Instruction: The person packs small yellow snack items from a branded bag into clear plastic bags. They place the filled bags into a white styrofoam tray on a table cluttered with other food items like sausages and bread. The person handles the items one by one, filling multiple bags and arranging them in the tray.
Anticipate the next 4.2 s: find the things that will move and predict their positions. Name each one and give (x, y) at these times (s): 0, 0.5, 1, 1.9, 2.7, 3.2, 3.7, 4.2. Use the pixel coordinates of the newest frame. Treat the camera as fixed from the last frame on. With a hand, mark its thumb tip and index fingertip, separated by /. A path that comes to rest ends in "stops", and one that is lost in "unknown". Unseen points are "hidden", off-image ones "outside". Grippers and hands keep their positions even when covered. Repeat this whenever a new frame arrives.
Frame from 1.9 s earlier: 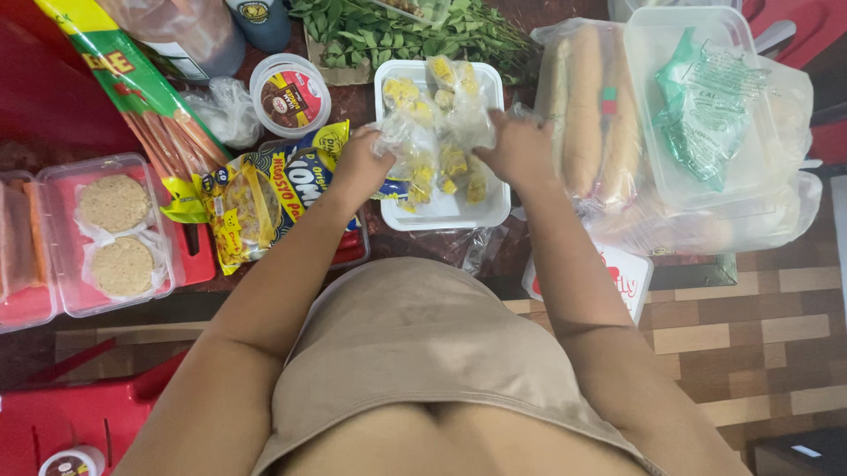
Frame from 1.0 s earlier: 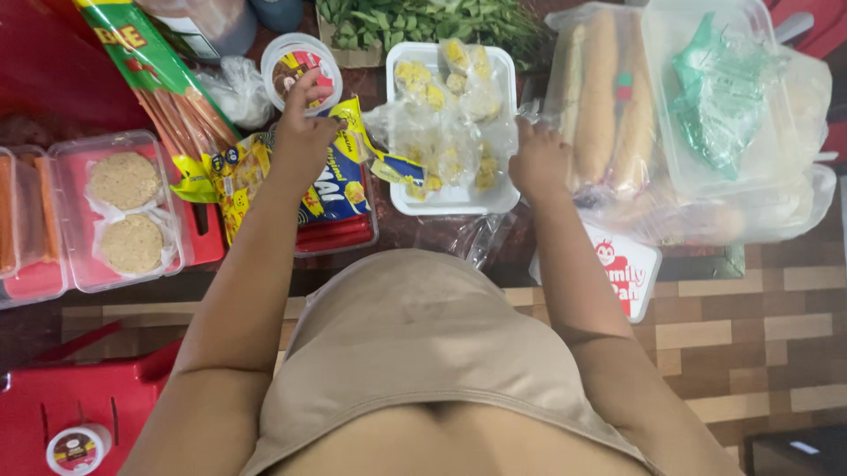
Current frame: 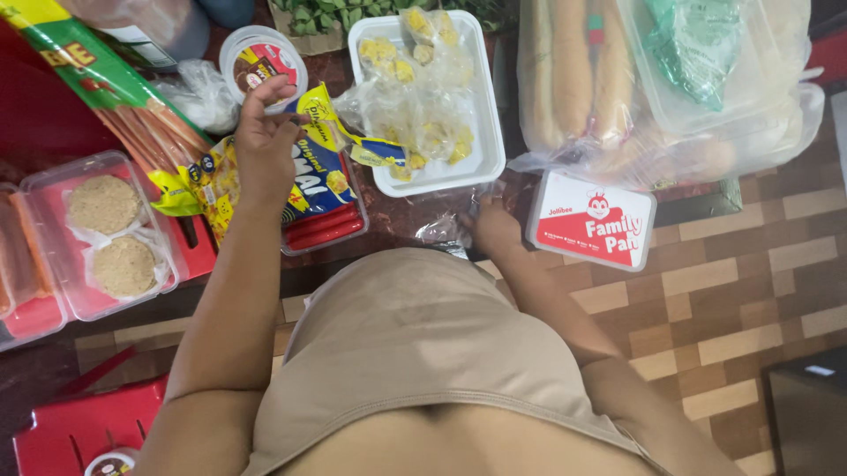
clear plastic bag for snacks: (447, 222) (391, 163) (265, 162) (208, 166) (305, 201) (288, 183) (219, 148) (256, 185)
left hand: (296, 128)/(286, 84) (378, 192)/(381, 160) (241, 148)/(243, 137) (194, 203)/(220, 157) (344, 179)/(341, 175) (304, 161)/(301, 154) (211, 149)/(195, 120) (274, 158)/(264, 154)
right hand: (461, 216)/(482, 209) (448, 190)/(450, 122) (414, 132)/(388, 126) (364, 140)/(329, 141) (361, 155)/(377, 156) (348, 156)/(349, 158) (348, 116)/(342, 98) (346, 176)/(316, 173)

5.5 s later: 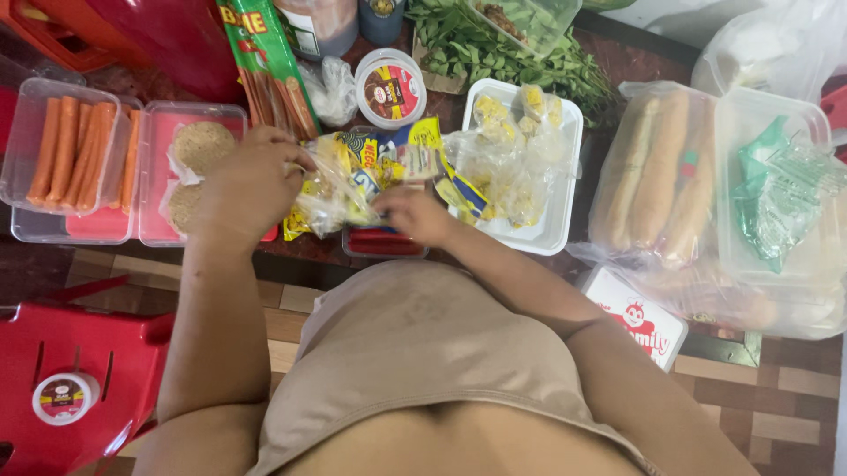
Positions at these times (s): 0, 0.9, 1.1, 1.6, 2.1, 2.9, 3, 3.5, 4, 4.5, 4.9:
yellow and blue siomai bag: (371, 172) (371, 172) (371, 172) (369, 191) (364, 191) (365, 190) (361, 190) (368, 198) stops
clear plastic bag for snacks: (333, 196) (380, 182) (373, 185) (378, 164) (379, 167) (378, 172) (378, 173) (377, 182) (376, 185) stops
left hand: (297, 176)/(308, 167) (369, 181)/(374, 156) (366, 173)/(373, 145) (348, 169)/(357, 132) (346, 175)/(357, 136) (347, 174)/(361, 135) (344, 176)/(360, 136) (338, 185)/(360, 142) (337, 192)/(360, 147) stops
right hand: (389, 213)/(377, 208) (398, 184)/(392, 147) (381, 192)/(379, 155) (408, 182)/(402, 174) (376, 183)/(376, 162) (356, 184)/(352, 153) (358, 186)/(357, 149) (418, 184)/(425, 164) (418, 198)/(405, 176) (421, 201)/(407, 177) (428, 196)/(422, 176)

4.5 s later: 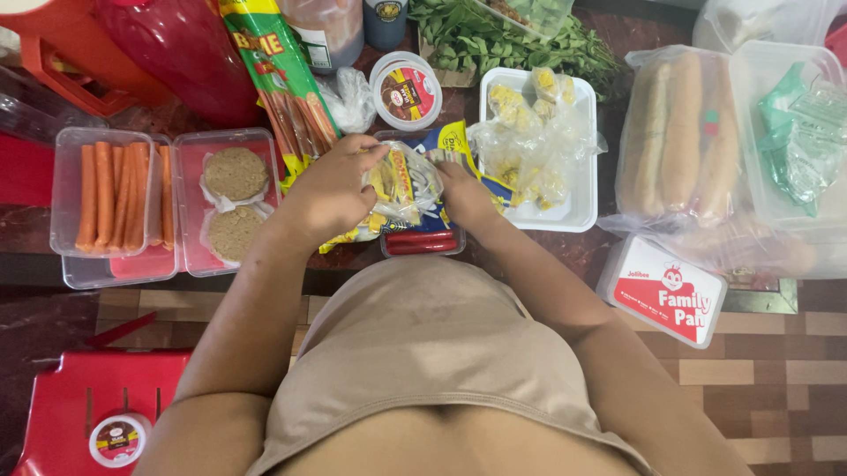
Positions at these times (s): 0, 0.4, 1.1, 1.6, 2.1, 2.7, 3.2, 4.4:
clear plastic bag for snacks: (401, 182) (402, 184) (402, 184) (405, 186) (406, 193) (407, 194) (407, 192) (417, 193)
left hand: (368, 193)/(383, 146) (369, 192)/(385, 148) (369, 197)/(383, 148) (376, 210)/(394, 156) (379, 210)/(396, 155) (378, 213)/(395, 159) (379, 214)/(396, 161) (388, 213)/(406, 159)
right hand: (445, 193)/(428, 171) (451, 187)/(443, 167) (451, 208)/(445, 200) (459, 177)/(462, 158) (448, 193)/(441, 182) (431, 194)/(422, 186) (426, 207)/(418, 176) (444, 183)/(447, 165)

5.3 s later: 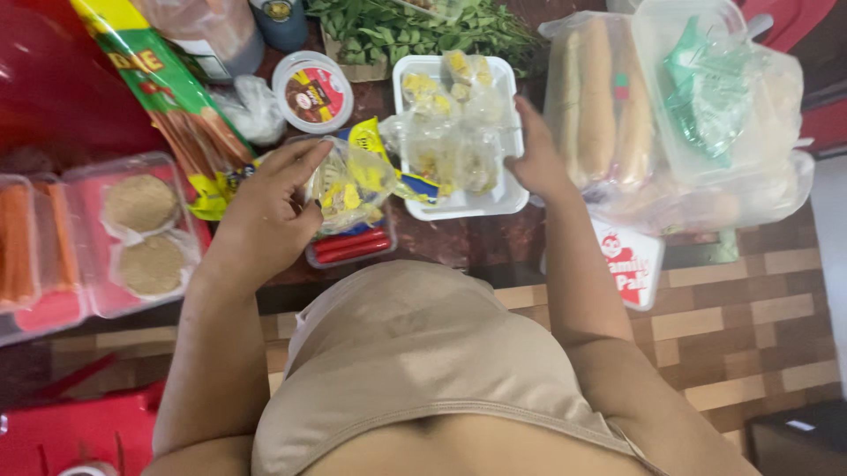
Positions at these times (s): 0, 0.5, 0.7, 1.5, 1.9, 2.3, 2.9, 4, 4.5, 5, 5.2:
clear plastic bag for snacks: (347, 188) (363, 191) (364, 196) (370, 191) (370, 187) (377, 191) (379, 192) (374, 192) (352, 200) (348, 197) (369, 189)
clear bag of yellow snacks: (478, 172) (473, 160) (471, 159) (467, 157) (464, 156) (464, 156) (464, 156) (464, 156) (452, 166) (441, 161) (460, 147)
clear bag of yellow snacks: (447, 161) (447, 161) (447, 161) (440, 157) (450, 174) (466, 191) (466, 202) (458, 206) stops
left hand: (317, 206)/(335, 143) (329, 209)/(350, 146) (331, 209)/(350, 150) (336, 207)/(353, 146) (342, 205)/(358, 138) (345, 199)/(363, 138) (347, 202)/(367, 140) (344, 205)/(363, 143) (320, 214)/(335, 150) (314, 215)/(330, 150) (337, 201)/(357, 141)
right hand: (503, 157)/(517, 95) (529, 113)/(519, 103) (540, 110)/(530, 99) (448, 166)/(435, 123) (524, 134)/(526, 130) (530, 138)/(529, 134) (523, 158)/(521, 163) (544, 160)/(522, 105) (431, 157)/(441, 113) (478, 118)/(473, 113) (524, 83)/(506, 84)

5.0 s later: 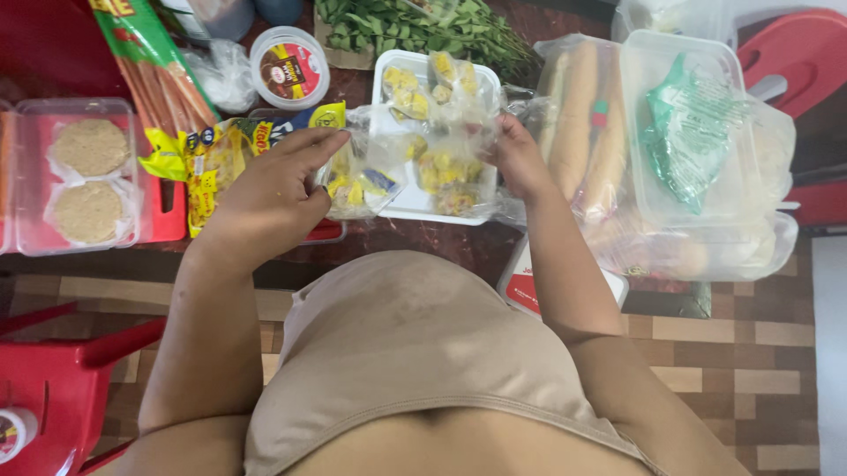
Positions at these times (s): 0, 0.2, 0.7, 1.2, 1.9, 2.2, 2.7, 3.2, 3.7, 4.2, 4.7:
clear plastic bag for snacks: (355, 182) (376, 179) (463, 201) (523, 241) (528, 246) (524, 246) (359, 230) (324, 189) (345, 250) (430, 212) (436, 259)
clear bag of yellow snacks: (408, 148) (408, 148) (408, 148) (408, 148) (408, 148) (408, 148) (408, 148) (397, 156) (452, 93) (601, 120) (633, 133)
clear bag of yellow snacks: (447, 165) (469, 153) (580, 121) (603, 119) (578, 127) (543, 138) (451, 153) (461, 160) (476, 172) stops
left hand: (319, 195)/(344, 134) (343, 185)/(371, 129) (441, 184)/(503, 143) (491, 219)/(575, 179) (512, 226)/(597, 131) (524, 247)/(597, 167) (334, 209)/(390, 169) (273, 188)/(309, 148) (339, 191)/(367, 111) (436, 136)/(482, 21) (435, 187)/(492, 96)
right hand: (488, 130)/(484, 125) (539, 101)/(521, 100) outside outside outside outside (515, 92)/(504, 83) (426, 167)/(405, 128) (496, 36)/(471, 25) outside outside

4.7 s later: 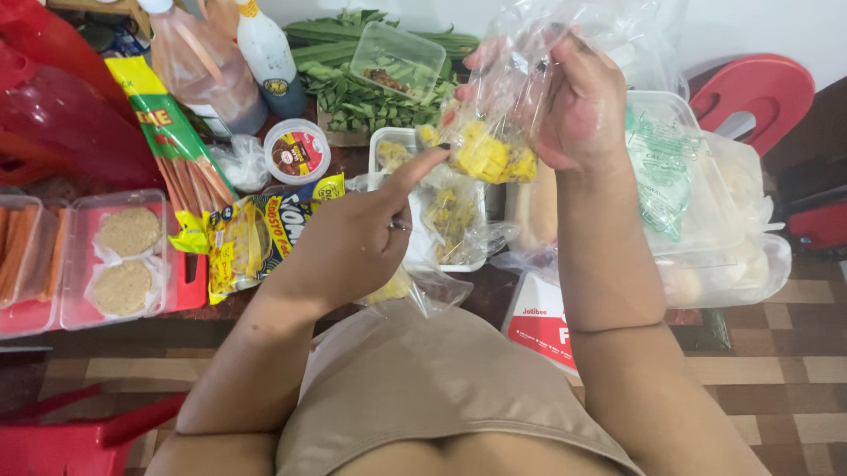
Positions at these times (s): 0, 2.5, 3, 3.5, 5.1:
yellow and blue siomai bag: (269, 231) (269, 231) (269, 231) (269, 231) (306, 237)
clear plastic bag for snacks: (408, 284) (452, 156) (452, 151) (445, 157) (440, 229)
clear bag of yellow snacks: (494, 152) (492, 134) (492, 129) (483, 144) (464, 210)
right hand: (566, 37)/(507, 41) (511, 137)/(479, 90) (486, 155)/(485, 68) (461, 187)/(491, 79) (685, 135)/(685, 136)

